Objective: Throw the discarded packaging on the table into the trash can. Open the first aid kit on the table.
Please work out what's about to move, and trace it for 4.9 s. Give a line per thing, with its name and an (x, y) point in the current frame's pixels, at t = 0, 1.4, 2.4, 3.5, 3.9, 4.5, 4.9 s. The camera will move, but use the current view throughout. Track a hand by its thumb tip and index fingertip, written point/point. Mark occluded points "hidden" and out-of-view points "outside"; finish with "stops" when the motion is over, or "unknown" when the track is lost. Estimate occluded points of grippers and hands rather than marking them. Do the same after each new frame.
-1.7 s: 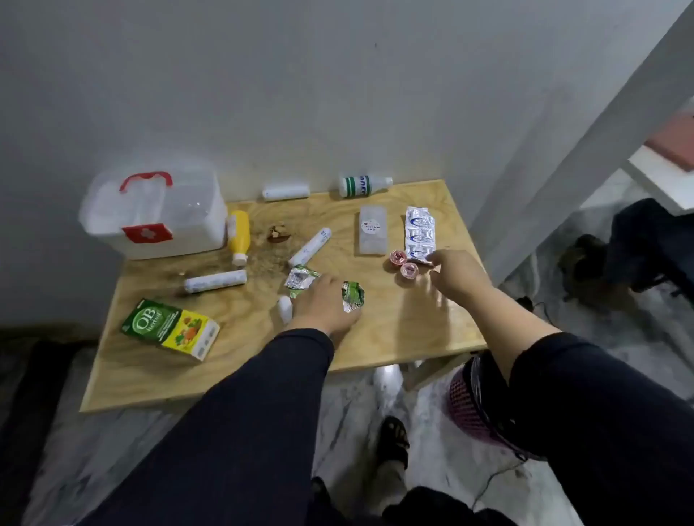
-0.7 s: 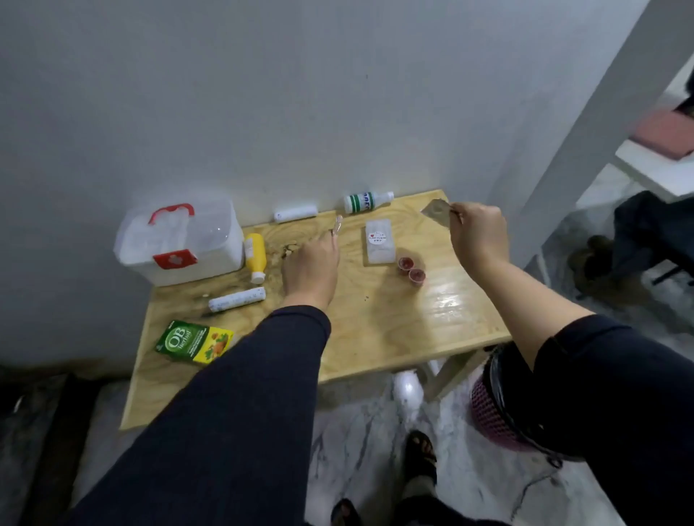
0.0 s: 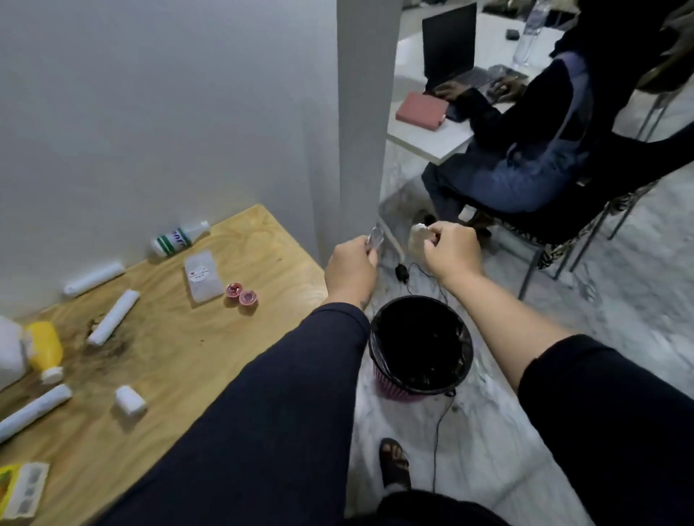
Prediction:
translucent first aid kit with red latch: (10, 352) (10, 352) (10, 352) outside outside outside outside
green and silver wrappers: (375, 237) (397, 361) hidden hidden hidden hidden hidden
silver pill strip packaging: (420, 236) (411, 360) hidden hidden hidden hidden hidden
left hand: (370, 246)/(367, 261) (335, 280)/(329, 260) outside outside outside outside outside
right hand: (433, 239)/(424, 236) (367, 281)/(372, 255) outside outside outside outside outside

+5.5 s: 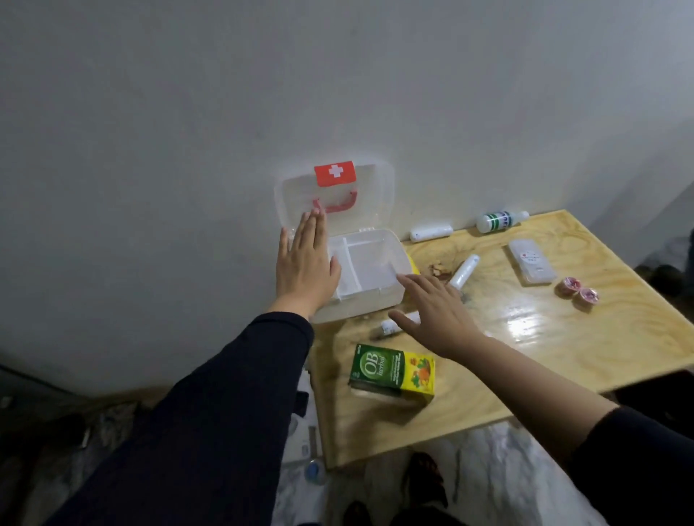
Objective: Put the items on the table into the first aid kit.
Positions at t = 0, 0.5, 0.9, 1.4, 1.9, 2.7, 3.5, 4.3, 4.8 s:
green and yellow medicine box: (393, 372) (393, 376) (409, 264) (371, 252) (360, 262) (379, 275) stops
flat clear plastic case: (531, 261) (531, 261) (531, 261) (531, 261) (531, 261) (531, 261) (531, 257) (461, 215) (384, 255)
left hand: (333, 250)/(316, 208) (340, 291)/(329, 267) (344, 291)/(329, 267) (348, 283)/(324, 260) (347, 284)/(325, 260) (379, 260)/(361, 241) (501, 256)/(484, 246) (427, 235)/(418, 221) (367, 273)/(323, 250)
right hand: (388, 309)/(398, 269) (412, 398)/(417, 348) (420, 284)/(438, 243) (381, 257)/(388, 231) (355, 275)/(361, 247) (426, 240)/(421, 225) (532, 261)/(552, 261) (481, 227)/(478, 200) (404, 253)/(395, 240)

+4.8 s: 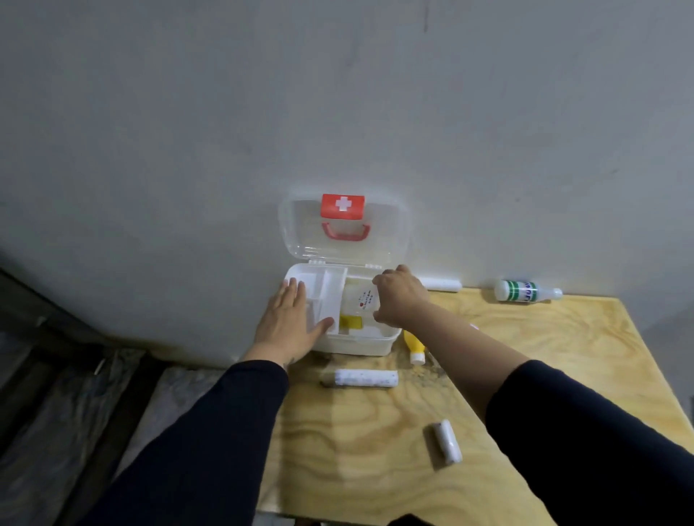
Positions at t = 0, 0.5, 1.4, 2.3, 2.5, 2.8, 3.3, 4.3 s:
yellow bottle with white cap: (414, 345) (414, 345) (415, 325) (394, 260) (379, 283) (377, 301) (380, 291) (380, 291)
left hand: (331, 314)/(298, 276) (328, 314)/(306, 283) (328, 319)/(306, 286) (329, 316)/(305, 289) (329, 317)/(305, 286) (329, 316)/(306, 285) (356, 282)/(344, 275) (513, 297)/(500, 288)
right hand: (379, 303)/(379, 286) (346, 305)/(351, 275) (416, 347)/(427, 340) (408, 237)/(418, 221) (387, 263)/(392, 248) (385, 284)/(385, 271) (404, 271)/(413, 266) (566, 302)/(562, 283)

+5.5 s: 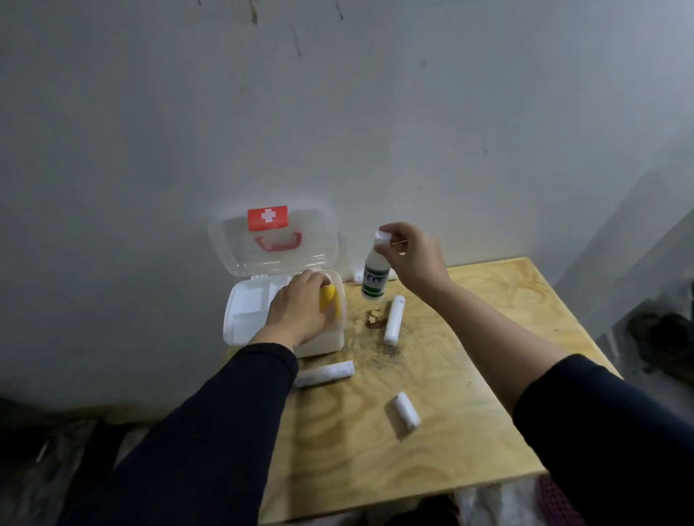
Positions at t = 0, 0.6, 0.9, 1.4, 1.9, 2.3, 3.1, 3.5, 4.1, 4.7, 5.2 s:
white bottle with green label: (376, 269) (325, 308) stops
long white bandage roll: (395, 319) (395, 319) (395, 319) (390, 319) (363, 288) (361, 291) (314, 260) (284, 302) (296, 321) stops
white bandage roll: (359, 277) (359, 277) (359, 277) (359, 277) (359, 277) (361, 283) (307, 246) (284, 295) (293, 321) stops
short white bandage roll: (407, 411) (407, 411) (407, 411) (407, 411) (407, 411) (407, 411) (407, 411) (407, 411) (407, 411) (407, 411) (390, 407)
left hand: (334, 298)/(330, 279) (301, 324)/(273, 295) (300, 325)/(273, 295) (304, 323)/(273, 291) (302, 319)/(271, 285) (302, 319)/(271, 284) (279, 325)/(259, 306) (280, 328)/(260, 306) (275, 310)/(259, 308) (322, 387)/(322, 376) (321, 448)/(313, 426)
right hand: (379, 240)/(382, 227) (328, 294)/(328, 277) (319, 296)/(326, 281) (395, 307)/(405, 302) (380, 290)/(363, 278) (374, 290)/(369, 279) (303, 257)/(315, 235) (281, 314)/(293, 288) (294, 303)/(293, 271) (398, 371)/(391, 351) (386, 408)/(387, 395)

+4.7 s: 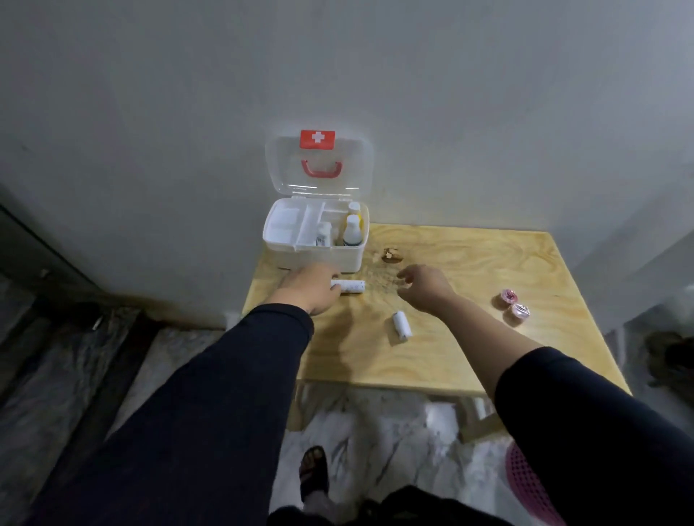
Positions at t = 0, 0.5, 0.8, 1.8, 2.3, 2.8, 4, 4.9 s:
long white bandage roll: (348, 286) (348, 286) (334, 287) (310, 224) (310, 219) hidden (308, 225) (308, 225)
short white bandage roll: (402, 324) (390, 321) (351, 302) (313, 227) (304, 207) (278, 232) (283, 234) (283, 234)
pair of small red tape rolls: (514, 305) (514, 305) (514, 305) (514, 305) (514, 305) (514, 305) (504, 302) (470, 244)
left hand: (337, 282)/(338, 279) (327, 330)/(323, 319) (306, 321)/(302, 309) (275, 231)/(268, 221) (278, 234)/(266, 213) (278, 240)/(269, 215) (473, 276)/(468, 270) (440, 244)/(439, 240)
right hand: (402, 288)/(400, 274) (386, 319)/(389, 313) (350, 299)/(348, 291) (305, 222)/(310, 230) (306, 214)/(315, 213) (279, 231)/(284, 214) (510, 305)/(496, 281) (466, 242)/(457, 238)

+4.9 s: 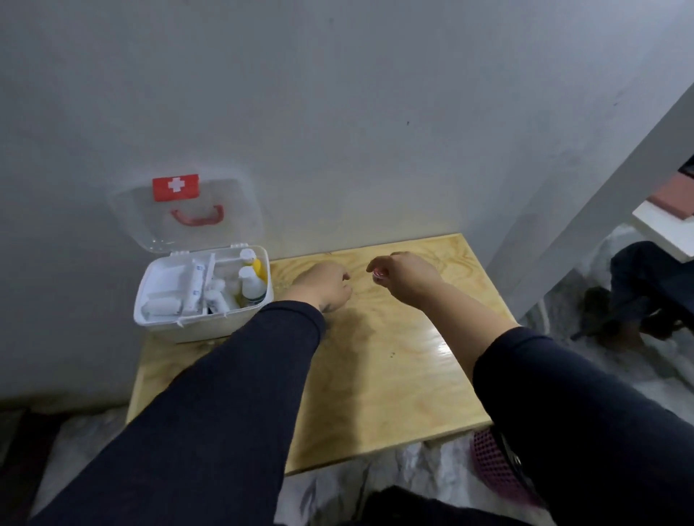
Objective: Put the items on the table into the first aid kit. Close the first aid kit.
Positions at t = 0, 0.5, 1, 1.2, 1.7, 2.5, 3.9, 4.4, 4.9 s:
translucent first aid kit with red latch: (203, 284) (203, 284) (203, 284) (203, 284) (203, 284) (172, 289) (200, 277) (196, 279) (187, 280)
pair of small red tape rolls: (380, 275) (196, 253) (135, 269) (136, 273) (116, 267) stops
left hand: (349, 282)/(348, 274) (179, 271)/(166, 241) (171, 317)/(150, 269) (175, 314)/(153, 269) (173, 316)/(154, 276) (117, 246)/(73, 211) (190, 297)/(165, 249) (187, 300)/(165, 252) (173, 294)/(154, 249)
right hand: (376, 273)/(367, 268) (204, 253)/(195, 244) (158, 263)/(147, 259) (164, 269)/(156, 258) (175, 223)/(168, 212) (201, 256)/(185, 231) (215, 296)/(226, 248) (213, 298)/(225, 250) (204, 281)/(216, 241)

